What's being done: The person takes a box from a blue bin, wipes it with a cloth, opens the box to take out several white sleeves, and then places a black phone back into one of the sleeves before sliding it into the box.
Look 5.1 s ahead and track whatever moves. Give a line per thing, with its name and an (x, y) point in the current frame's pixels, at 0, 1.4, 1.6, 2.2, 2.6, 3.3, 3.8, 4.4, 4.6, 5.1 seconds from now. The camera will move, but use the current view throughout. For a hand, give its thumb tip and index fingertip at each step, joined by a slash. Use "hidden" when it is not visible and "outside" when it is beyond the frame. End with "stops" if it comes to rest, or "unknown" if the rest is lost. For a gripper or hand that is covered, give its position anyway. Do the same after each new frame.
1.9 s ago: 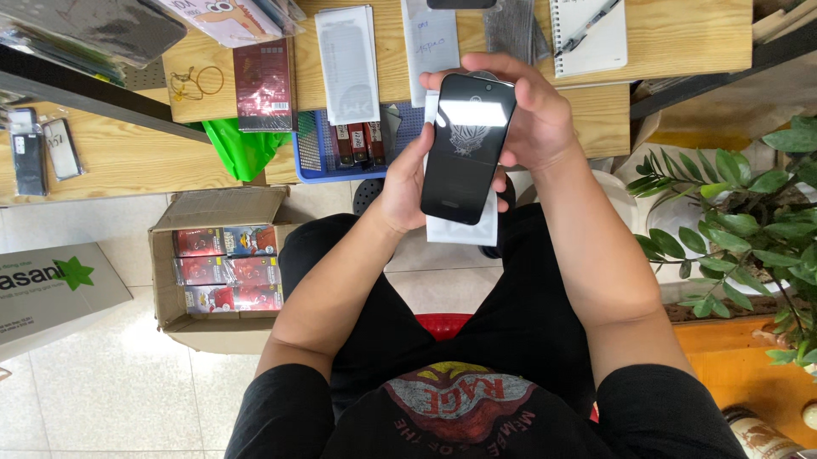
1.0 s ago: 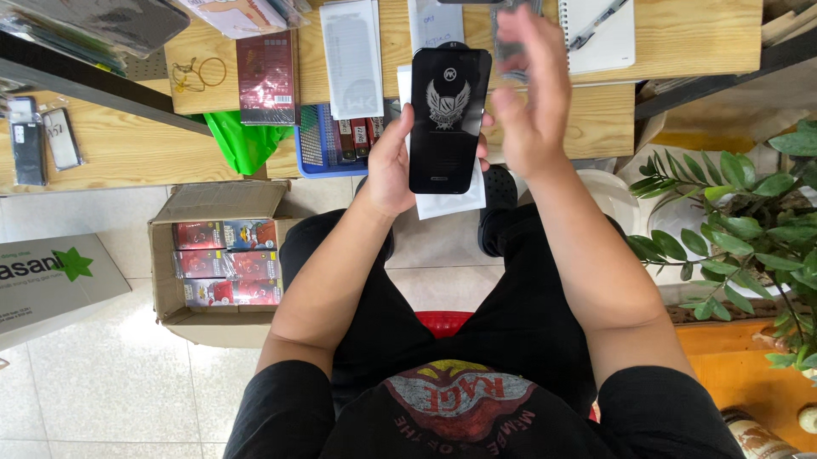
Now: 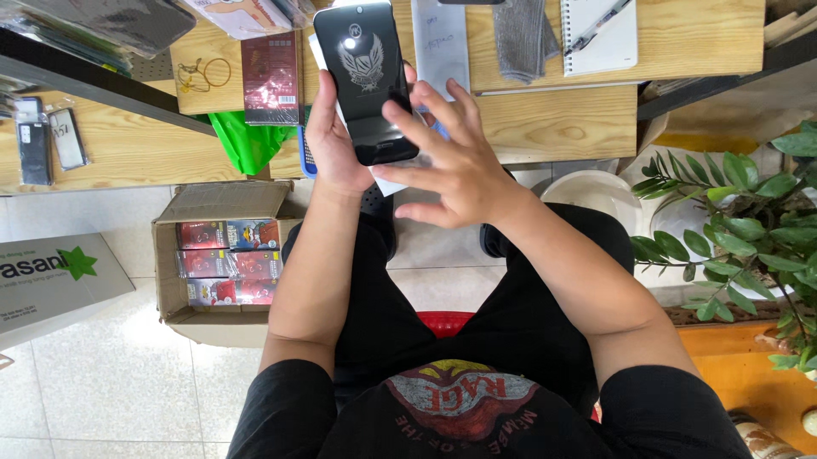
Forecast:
black screen protector with wing logo: (366, 83) (366, 83) (361, 81) (428, 109) (436, 116) (375, 91) (355, 81) (411, 114) (434, 125) (437, 130)
white paper sleeve: (389, 179) (386, 178) (383, 181) (427, 192) (437, 196) (398, 184) (388, 174) (407, 195) (430, 201) (433, 199)
left hand: (324, 74)/(401, 68) (324, 72)/(399, 62) (316, 68)/(390, 62) (391, 93)/(443, 93) (397, 93)/(455, 84) (329, 72)/(398, 61) (308, 65)/(388, 53) (363, 85)/(429, 68) (393, 91)/(459, 83) (404, 99)/(464, 89)
right hand: (392, 213)/(368, 171) (386, 211)/(357, 154) (387, 211)/(365, 164) (456, 140)/(437, 74) (436, 148)/(428, 70) (408, 202)/(377, 133) (400, 212)/(360, 155) (421, 196)/(383, 129) (468, 143)/(453, 61) (447, 148)/(430, 67)

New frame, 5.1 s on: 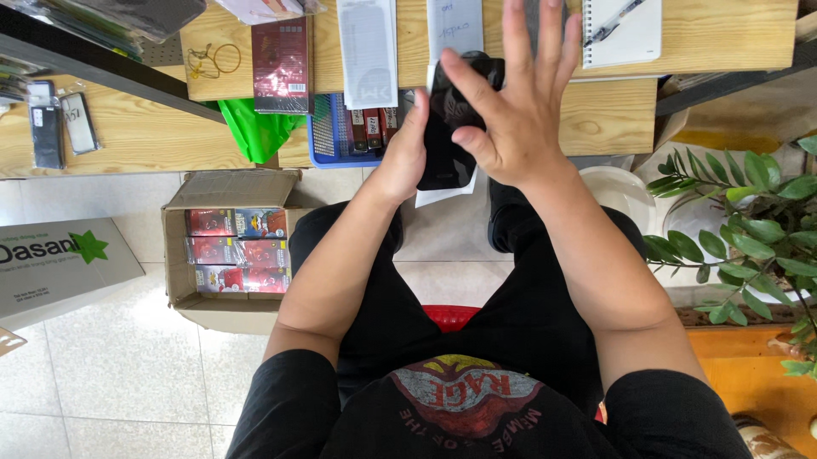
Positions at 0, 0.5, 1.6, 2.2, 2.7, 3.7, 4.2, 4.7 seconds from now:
black screen protector with wing logo: (451, 122) (453, 120) (422, 97) (401, 88) (360, 73) (398, 83) (384, 83) (395, 88)
white paper sleeve: (444, 194) (449, 193) (448, 179) (436, 173) (404, 131) (426, 150) (415, 145) (423, 152)
left hand: (417, 91)/(479, 81) (426, 94)/(464, 78) (379, 64)/(445, 68) (356, 58)/(429, 38) (312, 42)/(371, 14) (352, 55)/(374, 25) (337, 51)/(359, 29) (345, 55)/(361, 27)
right hand: (460, 142)/(445, 57) (448, 146)/(441, 60) (468, 134)/(450, 50) (458, 145)/(429, 75) (438, 163)/(405, 111) (414, 194)/(392, 147) (433, 163)/(422, 127) (414, 195)/(401, 149)

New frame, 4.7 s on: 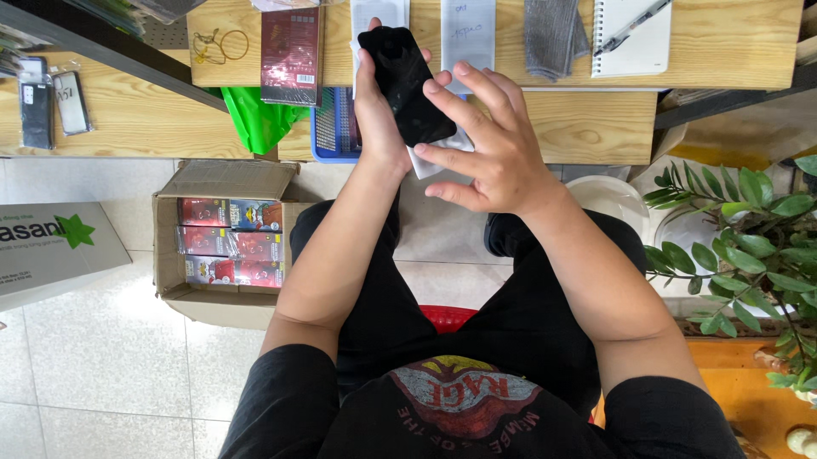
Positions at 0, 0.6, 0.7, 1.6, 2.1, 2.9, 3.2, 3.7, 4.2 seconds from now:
black screen protector with wing logo: (407, 87) (460, 107) (466, 112) (488, 122) (510, 120) (559, 118) (555, 101) (544, 104) (537, 99)
white paper sleeve: (431, 153) (444, 126) (447, 131) (474, 109) (469, 101) (435, 113) (443, 117) stops
left hand: (360, 51)/(378, 23) (436, 75)/(462, 30) (442, 79)/(472, 34) (503, 153)/(458, 40) (489, 130)/(458, 43) (420, 71)/(438, 17) (434, 76)/(450, 23) (440, 77)/(456, 28) (442, 77)/(460, 26)
right hand: (427, 195)/(414, 149) (474, 169)/(440, 119) (484, 165)/(445, 115) (526, 114)/(492, 50) (538, 96)/(499, 47) (633, 84)/(553, 34) (628, 57)/(553, 20) (613, 63)/(540, 22) (604, 54)/(534, 20)

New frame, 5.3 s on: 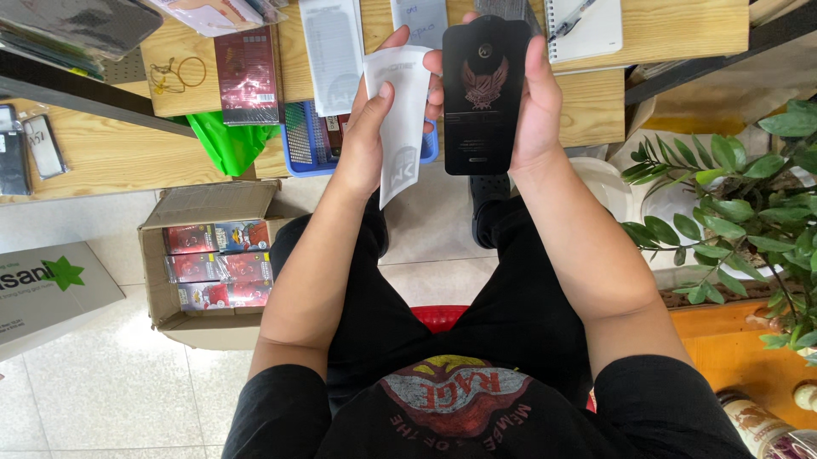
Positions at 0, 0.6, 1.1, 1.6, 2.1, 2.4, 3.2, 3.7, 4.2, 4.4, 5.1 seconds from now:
black screen protector with wing logo: (484, 97) (486, 82) (497, 72) (478, 91) (526, 61) (530, 52) (473, 112) (463, 112) (466, 112) (470, 106) (538, 39)
white paper sleeve: (401, 124) (406, 117) (417, 82) (421, 98) (428, 77) (429, 79) (421, 94) (429, 98) (433, 102) (430, 102) (428, 95)
left hand: (388, 87)/(404, 32) (392, 84)/(401, 33) (409, 92)/(425, 60) (424, 103)/(434, 72) (405, 94)/(414, 77) (409, 95)/(415, 80) (412, 96)/(416, 83) (422, 103)/(428, 90) (409, 114)/(433, 92) (416, 112)/(433, 93) (418, 99)/(424, 86)
right hand: (537, 44)/(466, 24) (539, 31)/(460, 19) (539, 30)/outside (497, 71)/(481, 7) (585, 17)/outside (616, 6)/outside (500, 70)/(482, 31) (481, 74)/(476, 36) (481, 64)/(477, 35) (491, 55)/(481, 32) (623, 0)/outside

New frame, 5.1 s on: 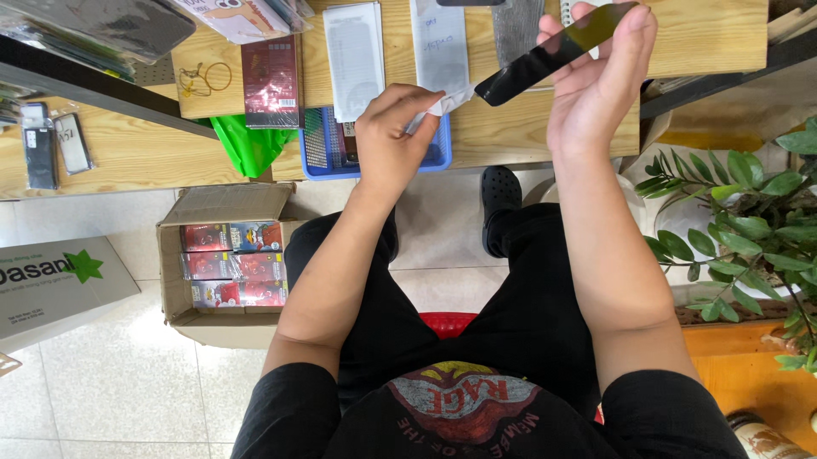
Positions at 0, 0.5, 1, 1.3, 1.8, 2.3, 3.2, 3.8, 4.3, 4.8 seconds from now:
black screen protector with wing logo: (554, 54) (524, 62) (497, 80) (467, 74) hidden hidden hidden hidden hidden hidden
white paper sleeve: (444, 105) (444, 111) (445, 122) (462, 139) (446, 154) (441, 158) (437, 130) (436, 132) (401, 107) (426, 59)
left hand: (435, 109)/(441, 96) (437, 112)/(447, 102) (459, 116)/(460, 110) (450, 106)/(449, 125) (442, 104)/(452, 103) (444, 104)/(451, 103) (452, 118)/(449, 109) (451, 122)/(449, 110) (399, 75)/(395, 68) (361, 63)/(363, 50)
right hand: (638, 18)/(615, 3) (585, 26)/(598, 10) (526, 55)/(566, 17) (491, 65)/(478, 44) (477, 98)/(461, 91) (471, 114)/(455, 108) (468, 94)/(464, 93) (461, 103)/(461, 105) (439, 151)/(426, 141) (454, 86)/(449, 88)

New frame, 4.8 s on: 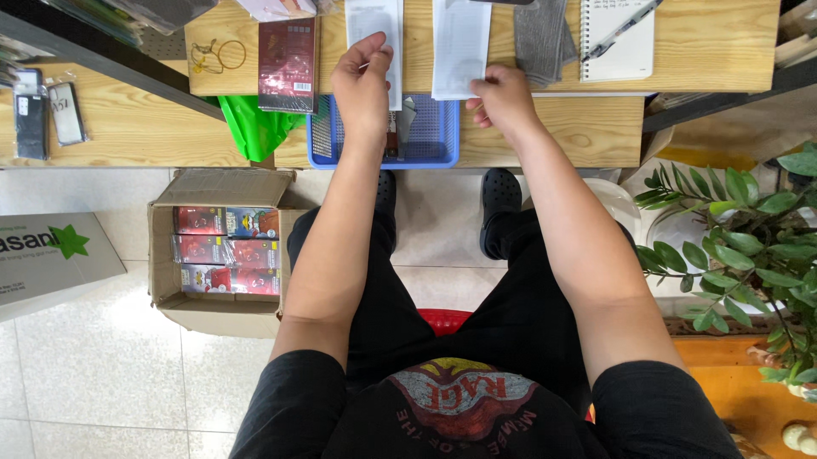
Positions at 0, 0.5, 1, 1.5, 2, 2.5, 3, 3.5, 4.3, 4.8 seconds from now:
white paper sleeve: (375, 38) (375, 38) (382, 38) (413, 47) (401, 105) (448, 86) (427, 83) (505, 134) (524, 161) (520, 157)
black screen protector with wing logo: hidden hidden hidden hidden hidden (434, 6) (408, 3) (508, 58) (547, 82) (614, 69)
left hand: (384, 51)/(386, 38) (383, 80)/(356, 47) (368, 80)/(343, 36) (410, 81)/(403, 82) (375, 82)/(428, 51) (397, 67)/(472, 76) (380, 63)/(463, 71) (452, 104)/(495, 124) (475, 134)/(519, 157) (487, 134)/(527, 157)
right hand: (472, 83)/(466, 84) (481, 80)/(487, 76) (460, 104)/(465, 101) (433, 107)/(431, 109) (423, 162)/(423, 164) (436, 138)/(434, 127) (437, 142)/(434, 147) (556, 83)/(516, 30) (592, 101)/(545, 24) (714, 21)/outside

